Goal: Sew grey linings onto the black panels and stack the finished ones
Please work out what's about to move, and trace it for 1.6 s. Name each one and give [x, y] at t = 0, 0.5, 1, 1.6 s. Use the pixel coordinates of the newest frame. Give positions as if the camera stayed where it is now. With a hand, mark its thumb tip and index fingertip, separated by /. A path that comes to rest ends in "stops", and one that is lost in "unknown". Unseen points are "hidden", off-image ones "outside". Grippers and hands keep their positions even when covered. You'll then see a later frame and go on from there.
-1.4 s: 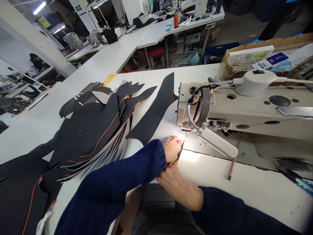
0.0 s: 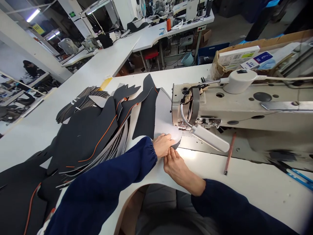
grey lining piece: [164, 120] [164, 117] [163, 116] [164, 113]
left hand: [170, 147]/[171, 146] [177, 145]/[176, 144] [166, 146]/[172, 144] [173, 143]/[177, 138]
right hand: [169, 159]/[165, 152] [175, 156]/[170, 150] [176, 152]/[174, 145] [182, 148]/[179, 143]

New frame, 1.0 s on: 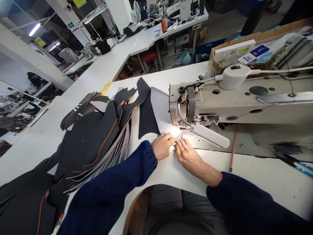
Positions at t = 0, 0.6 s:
left hand: [168, 146]/[174, 143] [174, 143]/[179, 137]
right hand: [178, 151]/[176, 144] [184, 148]/[181, 142]

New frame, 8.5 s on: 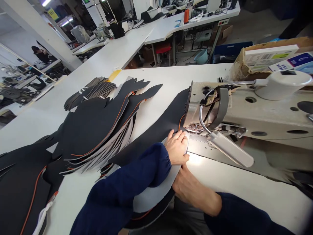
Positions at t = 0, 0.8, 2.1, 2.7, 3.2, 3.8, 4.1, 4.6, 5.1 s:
black panel with orange piping: [152, 136] [154, 132] [159, 116] [159, 112] [155, 110] [154, 111] stops
grey lining piece: [159, 186] [166, 143] [172, 133] [173, 126] [173, 122] [172, 119] [172, 117] stops
left hand: [187, 154]/[187, 138] [182, 160]/[184, 150] [180, 153]/[184, 145] [180, 150]/[183, 145] [180, 150]/[182, 148] [179, 144]/[183, 143] [179, 148]/[179, 149] [186, 145]/[186, 144] [177, 148]/[181, 146]
right hand: [174, 183]/[170, 177] [173, 190]/[170, 174] [174, 173]/[170, 163] [173, 169]/[171, 166] [173, 168]/[170, 166] [175, 163]/[170, 155] [176, 163]/[172, 154] [183, 156]/[179, 149] [185, 154]/[182, 147]

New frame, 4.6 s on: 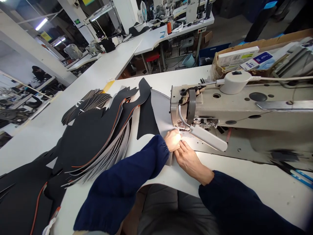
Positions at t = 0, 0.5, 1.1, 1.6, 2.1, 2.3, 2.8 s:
grey lining piece: [163, 117] [163, 116] [164, 115] [164, 114] [163, 109] [163, 108] [161, 106]
left hand: [179, 142]/[179, 141] [171, 145]/[175, 144] [174, 145]/[176, 145] [174, 145]/[177, 142] [178, 137]/[179, 132] [178, 137]/[178, 132] [181, 136]/[180, 134]
right hand: [178, 152]/[174, 146] [179, 150]/[176, 144] [183, 149]/[180, 147] [183, 148]/[179, 145] [183, 143]/[179, 140] stops

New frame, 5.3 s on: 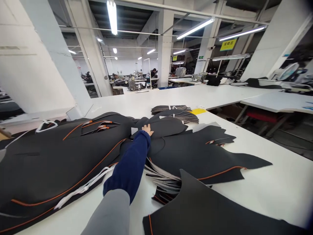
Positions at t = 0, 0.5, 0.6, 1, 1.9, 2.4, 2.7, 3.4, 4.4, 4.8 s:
black panel with orange piping: hidden hidden hidden hidden [208, 206] [208, 208] [208, 209] [213, 214] [216, 211] [207, 210]
grey lining piece: [165, 126] [166, 126] [167, 126] [174, 130] outside outside outside outside outside outside
left hand: [154, 131]/[150, 124] [155, 133]/[152, 123] [154, 133]/[153, 122] [172, 127]/[175, 124] outside outside outside outside outside outside

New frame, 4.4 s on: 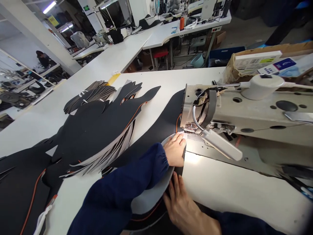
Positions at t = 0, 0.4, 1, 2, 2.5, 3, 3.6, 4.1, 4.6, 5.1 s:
black panel with orange piping: [153, 134] [152, 138] [155, 127] [156, 116] [157, 112] [154, 111] [152, 111] [150, 113] [151, 116] [152, 115]
grey lining piece: [156, 187] [161, 153] [164, 143] [169, 132] [170, 127] [170, 121] [170, 119] [170, 117] stops
left hand: [179, 159]/[185, 143] [175, 168]/[181, 152] [179, 159]/[182, 147] [177, 149]/[181, 145] [179, 148]/[181, 144] [180, 146]/[181, 146] [178, 146]/[181, 146] [176, 146]/[180, 142] [180, 147]/[182, 144] [176, 147]/[177, 147]
right hand: [165, 201]/[164, 187] [167, 201]/[166, 185] [177, 178]/[173, 170] [173, 173]/[169, 164] [171, 171]/[167, 168] [172, 167]/[169, 166] [175, 160]/[171, 158] [174, 160]/[170, 152] [179, 154]/[175, 150] [180, 152]/[177, 146]

